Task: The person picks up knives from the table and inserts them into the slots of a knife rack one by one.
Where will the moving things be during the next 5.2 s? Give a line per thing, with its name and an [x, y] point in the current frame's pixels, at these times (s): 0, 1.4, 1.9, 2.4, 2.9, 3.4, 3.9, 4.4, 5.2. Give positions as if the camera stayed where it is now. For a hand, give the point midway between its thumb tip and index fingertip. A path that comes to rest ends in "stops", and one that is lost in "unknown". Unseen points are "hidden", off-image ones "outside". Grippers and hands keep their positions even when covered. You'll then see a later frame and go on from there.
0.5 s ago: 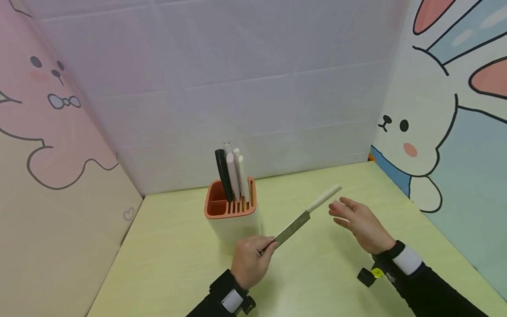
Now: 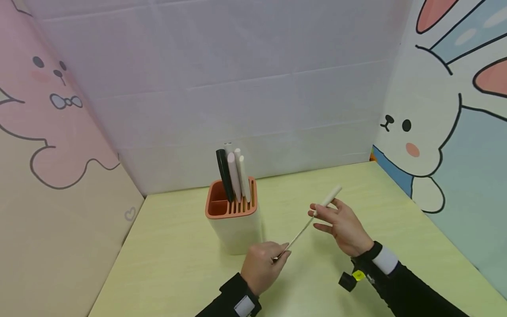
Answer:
knife with a cream-white handle: [309, 223] [311, 167] [272, 143] [257, 140] [251, 153] [251, 163] [251, 173] [254, 187] [252, 181]
left hand: [290, 251] [242, 219] stops
right hand: [316, 202] [318, 140] [276, 117] [256, 118] [248, 130] [248, 138] [248, 149] [249, 162] [249, 174]

